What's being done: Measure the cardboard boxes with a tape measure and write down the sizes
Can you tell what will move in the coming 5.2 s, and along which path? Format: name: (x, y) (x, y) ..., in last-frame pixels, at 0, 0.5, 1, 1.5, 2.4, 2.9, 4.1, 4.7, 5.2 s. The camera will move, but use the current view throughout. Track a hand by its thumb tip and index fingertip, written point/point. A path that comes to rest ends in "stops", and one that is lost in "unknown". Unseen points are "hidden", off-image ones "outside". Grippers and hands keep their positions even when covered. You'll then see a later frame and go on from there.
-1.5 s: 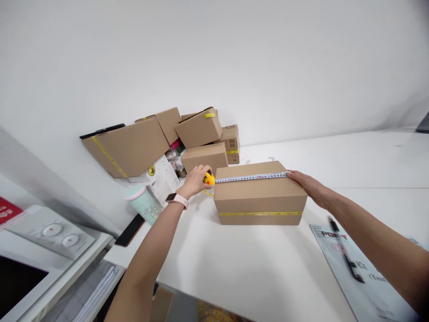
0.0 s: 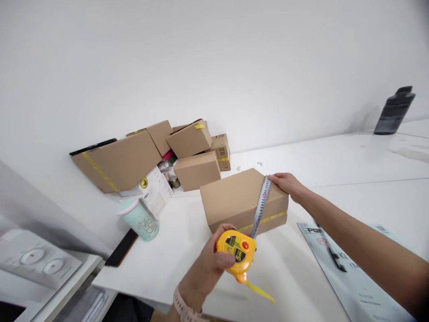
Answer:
yellow tape measure: (237, 252) (262, 267) (233, 237) (285, 270) (278, 274) (274, 274) (191, 227) (183, 216) (186, 203)
cardboard box with yellow tape stripe: (244, 204) (244, 208) (252, 209) (251, 210) (251, 210) (251, 210) (232, 203) (234, 202) (242, 197)
left hand: (239, 265)/(235, 233) (287, 292)/(259, 249) (244, 241)/(242, 224) (305, 275)/(283, 250) (295, 285)/(271, 252) (290, 281)/(270, 256) (192, 229)/(188, 211) (180, 212)/(185, 206) (182, 195)/(185, 191)
right hand: (266, 177)/(267, 183) (238, 169)/(242, 173) (245, 171)/(248, 176) (242, 175)/(248, 182) (242, 178)/(248, 182) (241, 176)/(247, 181) (263, 217)/(259, 200) (266, 213)/(261, 195) (274, 167)/(266, 177)

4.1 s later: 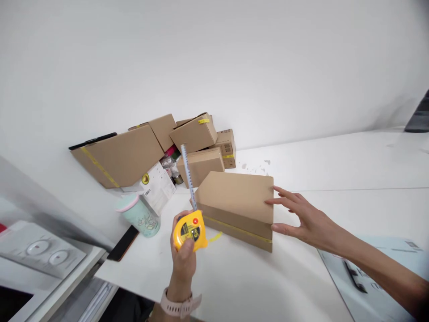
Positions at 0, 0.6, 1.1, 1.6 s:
yellow tape measure: (190, 232) (183, 216) (185, 206) (196, 223)
cardboard box with yellow tape stripe: (236, 207) (238, 205) (247, 200) (238, 188)
left hand: (190, 236)/(187, 213) (179, 212)/(185, 206) (181, 197)/(184, 192) (210, 220)/(196, 207)
right hand: (271, 224)/(266, 204) (274, 219)/(269, 198) (286, 168)/(275, 179) (247, 152)/(250, 166)

